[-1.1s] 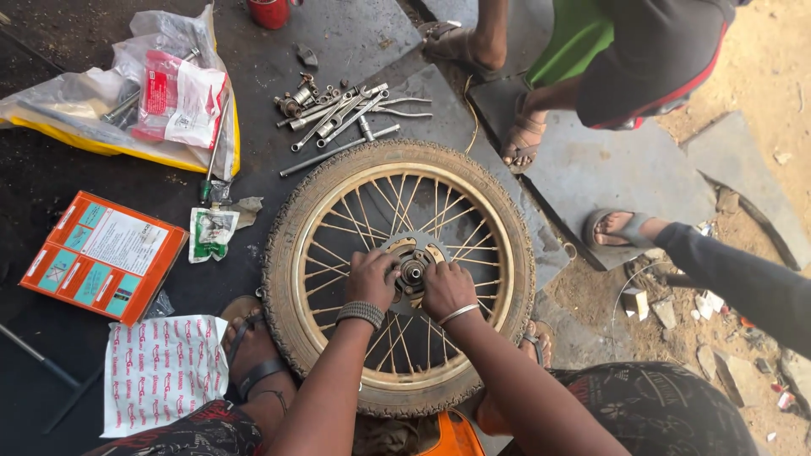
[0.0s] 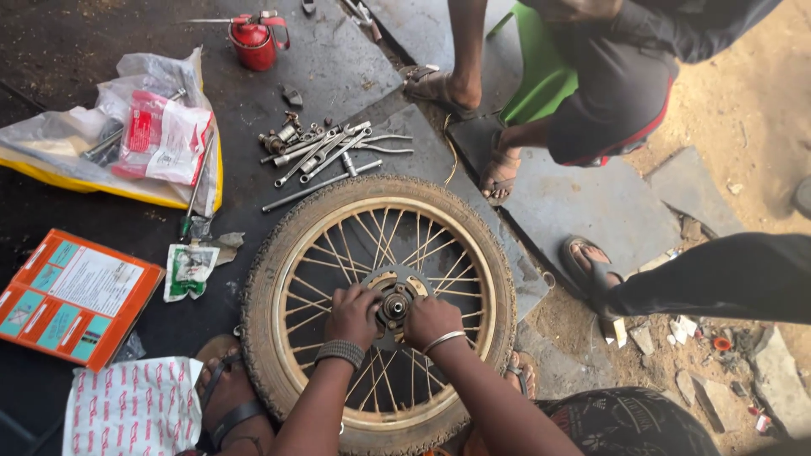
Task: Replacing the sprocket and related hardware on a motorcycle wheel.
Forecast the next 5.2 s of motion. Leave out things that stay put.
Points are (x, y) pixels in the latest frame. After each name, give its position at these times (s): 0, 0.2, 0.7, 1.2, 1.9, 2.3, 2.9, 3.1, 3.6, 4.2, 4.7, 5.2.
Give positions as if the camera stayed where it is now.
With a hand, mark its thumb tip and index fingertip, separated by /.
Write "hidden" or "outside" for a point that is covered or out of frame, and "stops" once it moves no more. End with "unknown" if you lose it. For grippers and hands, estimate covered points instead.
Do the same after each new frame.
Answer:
left hand: (379, 309)/(379, 300) (378, 308)/(381, 295) (374, 309)/(381, 299) (382, 310)/(379, 299) (387, 306)/(378, 298) (384, 306)/(380, 298) (384, 303)/(381, 295) (384, 304)/(382, 295) (382, 304)/(382, 289) (391, 312)/(379, 294) (397, 318)/(383, 312) (391, 319)/(383, 314)
right hand: (412, 316)/(423, 318) (409, 313)/(421, 313) (411, 301)/(419, 318) (410, 309)/(422, 316) (412, 311)/(425, 308) (410, 302)/(417, 318) (411, 307)/(421, 317) (415, 297)/(423, 310) (413, 309)/(420, 307) (409, 307)/(421, 303) (406, 304)/(417, 309) (406, 301)/(416, 310)

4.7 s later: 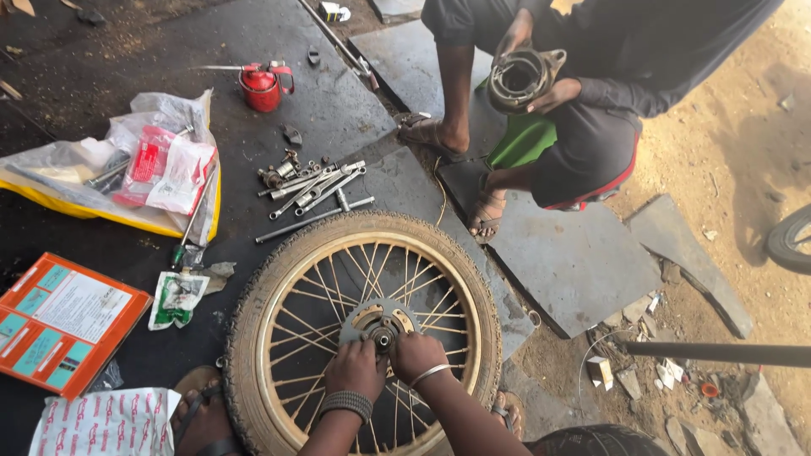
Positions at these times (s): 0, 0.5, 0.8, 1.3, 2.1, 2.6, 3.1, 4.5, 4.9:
right hand: (394, 346)/(405, 350) (394, 342)/(404, 351) (398, 351)/(406, 347) (397, 336)/(401, 350) (398, 341)/(405, 351) (395, 329)/(388, 313) (390, 321)/(403, 320) (394, 319)/(406, 322) (391, 313)/(405, 322)

